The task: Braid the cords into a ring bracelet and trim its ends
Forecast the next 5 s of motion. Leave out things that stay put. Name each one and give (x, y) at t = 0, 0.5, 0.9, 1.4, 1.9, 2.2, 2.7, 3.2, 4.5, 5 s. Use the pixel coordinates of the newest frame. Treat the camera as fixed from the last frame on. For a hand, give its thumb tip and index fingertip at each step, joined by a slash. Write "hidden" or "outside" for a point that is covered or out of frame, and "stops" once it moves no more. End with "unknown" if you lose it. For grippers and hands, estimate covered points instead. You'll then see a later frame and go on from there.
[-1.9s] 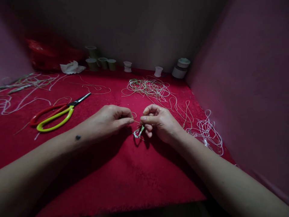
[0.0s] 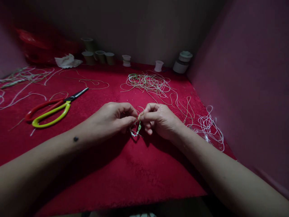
green and white braided cord bracelet: (136, 128) (137, 126) (140, 125) (143, 125) (143, 124) (143, 122) (142, 122) (140, 124) (140, 123) (143, 123)
left hand: (138, 120)/(138, 122) (139, 117)/(137, 120) (140, 115)/(138, 119) (139, 117)/(137, 122) (141, 117)/(138, 124) (139, 117)/(140, 120) (139, 116)/(139, 120) (138, 122)/(137, 123) (141, 115)/(136, 119) (142, 119)/(141, 122)
right hand: (138, 119)/(147, 116) (138, 117)/(142, 112) (142, 115)/(141, 107) (140, 114)/(142, 104) (140, 113)/(142, 103) (141, 114)/(141, 101) (140, 113)/(141, 100) (143, 109)/(146, 97) (148, 106)/(150, 99) (147, 109)/(148, 101)

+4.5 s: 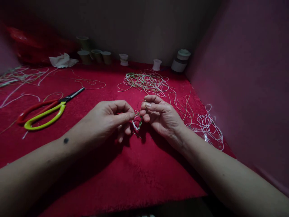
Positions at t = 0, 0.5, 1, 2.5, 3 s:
green and white braided cord bracelet: (137, 123) (140, 124) (143, 130) (136, 115) (137, 120)
left hand: (138, 115)/(134, 119) (139, 120)/(138, 123) (141, 124)/(139, 131) (130, 111)/(128, 109) (134, 108)/(131, 107)
right hand: (145, 106)/(147, 99) (144, 109)/(146, 101) (141, 113)/(143, 105) (134, 110)/(131, 108) (135, 115)/(135, 116)

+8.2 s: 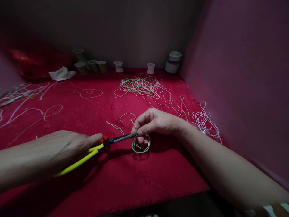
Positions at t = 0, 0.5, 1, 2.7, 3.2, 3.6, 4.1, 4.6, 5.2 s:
green and white braided cord bracelet: (141, 143) (145, 139) (147, 127) (145, 110) (136, 117) (129, 121) (130, 121) (128, 122) (128, 131)
right hand: (138, 136)/(134, 136) (140, 132)/(136, 133) (145, 118)/(139, 117) (149, 104)/(144, 99) (137, 113)/(136, 107) (134, 117)/(131, 105) (134, 117)/(130, 106) (133, 118)/(128, 110) (126, 130)/(124, 118)

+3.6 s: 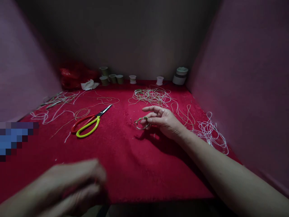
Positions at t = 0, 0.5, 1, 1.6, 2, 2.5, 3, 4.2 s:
green and white braided cord bracelet: (142, 124) (143, 124) (141, 125) (140, 133) (140, 130) (139, 133) (138, 127) (138, 127)
right hand: (146, 120)/(144, 111) (146, 120)/(143, 111) (146, 122)/(142, 115) (139, 131)/(137, 122) (141, 132)/(138, 120) (143, 132)/(138, 120) (142, 128)/(137, 120) (144, 123)/(140, 116)

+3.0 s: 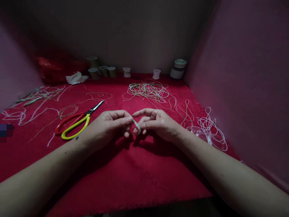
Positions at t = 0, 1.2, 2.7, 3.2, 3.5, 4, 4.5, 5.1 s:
left hand: (134, 120)/(132, 127) (134, 118)/(132, 125) (134, 125)/(134, 120) (134, 124)/(129, 133) (135, 130)/(138, 126) (137, 124)/(134, 127) (135, 123)/(130, 125) (128, 114)/(123, 121)
right hand: (139, 127)/(133, 118) (141, 122)/(136, 114) (135, 128)/(138, 130) (135, 127)/(138, 130) (139, 121)/(140, 125) (140, 119)/(141, 122) (140, 118)/(142, 119) (142, 117)/(143, 119)

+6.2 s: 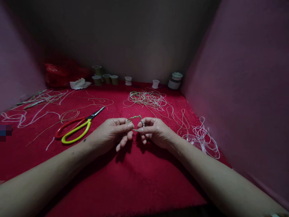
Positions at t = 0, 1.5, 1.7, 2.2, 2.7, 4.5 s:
green and white braided cord bracelet: (136, 124) (136, 130) (137, 131) (138, 137) (139, 137) (143, 131)
scissors with red and yellow handles: (80, 125) (80, 125) (80, 125) (80, 125) (80, 125) (87, 121)
left hand: (135, 126)/(132, 133) (133, 125)/(137, 131) (135, 128)/(134, 135) (137, 133)/(131, 138) (138, 137)/(135, 143) (92, 126)/(83, 128)
right hand: (137, 132)/(139, 127) (139, 138)/(139, 132) (139, 138)/(139, 132) (136, 132)/(136, 129) (138, 132)/(140, 129) (142, 121)/(144, 121)

